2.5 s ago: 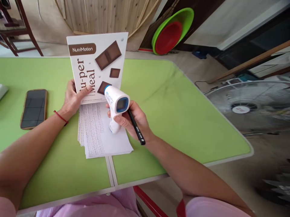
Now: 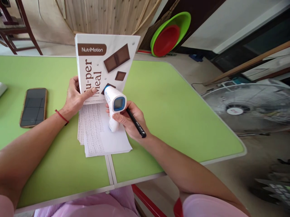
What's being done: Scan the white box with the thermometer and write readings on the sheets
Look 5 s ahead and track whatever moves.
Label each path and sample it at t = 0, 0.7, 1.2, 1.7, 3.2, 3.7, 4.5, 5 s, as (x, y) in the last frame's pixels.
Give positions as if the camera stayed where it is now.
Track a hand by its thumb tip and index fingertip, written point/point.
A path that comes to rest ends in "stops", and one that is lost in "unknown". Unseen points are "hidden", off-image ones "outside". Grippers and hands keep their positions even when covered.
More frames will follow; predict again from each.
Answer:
white NutriMotion Su-per Meal box: (105, 68) (90, 65) (80, 63) (78, 64) stops
white and blue infrared thermometer: (115, 104) (134, 89) (135, 97) (138, 100) stops
black pen: (135, 121) (148, 106) (145, 105) (149, 96) (104, 97) (104, 97) (105, 96) (112, 95)
right hand: (111, 116)/(121, 110) (128, 103)/(143, 99) (134, 104)/(141, 100) (124, 85)/(113, 84) (89, 101)/(90, 103) (89, 101)/(90, 103) (90, 100)/(91, 102) (94, 95)/(95, 98)

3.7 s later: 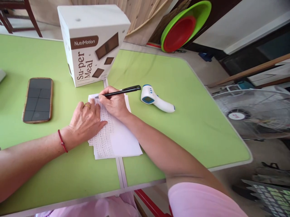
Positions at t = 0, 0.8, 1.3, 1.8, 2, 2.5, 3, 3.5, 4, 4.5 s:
black pen: (118, 92) (120, 91) (128, 90) (126, 89) (126, 88) (122, 91) (123, 90) (123, 90) (125, 89) (128, 88)
right hand: (99, 96)/(100, 98) (101, 94)/(102, 97) (107, 90)/(108, 93) (106, 90)/(107, 90) (106, 92)/(107, 91) (104, 93)/(106, 96) (105, 93)/(108, 95) (105, 92)/(109, 95) (107, 92)/(110, 95) (109, 89)/(113, 93)

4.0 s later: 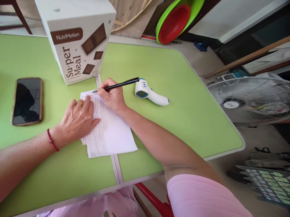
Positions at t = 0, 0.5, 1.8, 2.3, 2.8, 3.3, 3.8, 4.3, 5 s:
black pen: (116, 86) (119, 84) (116, 87) (116, 87) (116, 88) (119, 87) (118, 87) (120, 87) (129, 81)
right hand: (98, 89)/(101, 92) (100, 86)/(104, 90) (100, 90)/(102, 93) (99, 90)/(102, 93) (100, 90)/(102, 93) (101, 89)/(103, 92) (101, 89)/(103, 92) (102, 88)/(105, 91) (106, 84)/(108, 85)

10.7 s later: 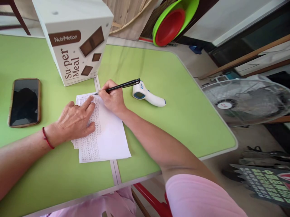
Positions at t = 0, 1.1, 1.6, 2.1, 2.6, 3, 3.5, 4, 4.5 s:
black pen: (117, 87) (121, 86) (119, 86) (118, 86) (118, 87) (118, 86) (118, 86) (118, 85) (152, 70)
right hand: (101, 91)/(104, 93) (102, 87)/(106, 90) (101, 89)/(104, 91) (100, 90)/(104, 92) (101, 89)/(104, 92) (100, 89)/(104, 91) (100, 89)/(104, 92) (101, 88)/(104, 91) (115, 70)/(113, 76)

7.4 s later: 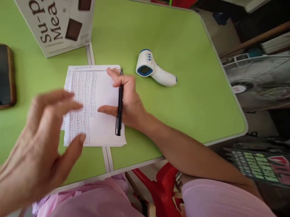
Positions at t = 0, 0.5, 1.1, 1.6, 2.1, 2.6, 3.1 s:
black pen: (120, 102) (147, 95) (114, 102) stops
stack of handwritten paper sheets: (94, 106) (94, 117) (90, 117) (93, 119) stops
right hand: (95, 109)/(107, 86) (114, 98)/(122, 83) (96, 110)/(105, 92) (96, 109)/(103, 92) stops

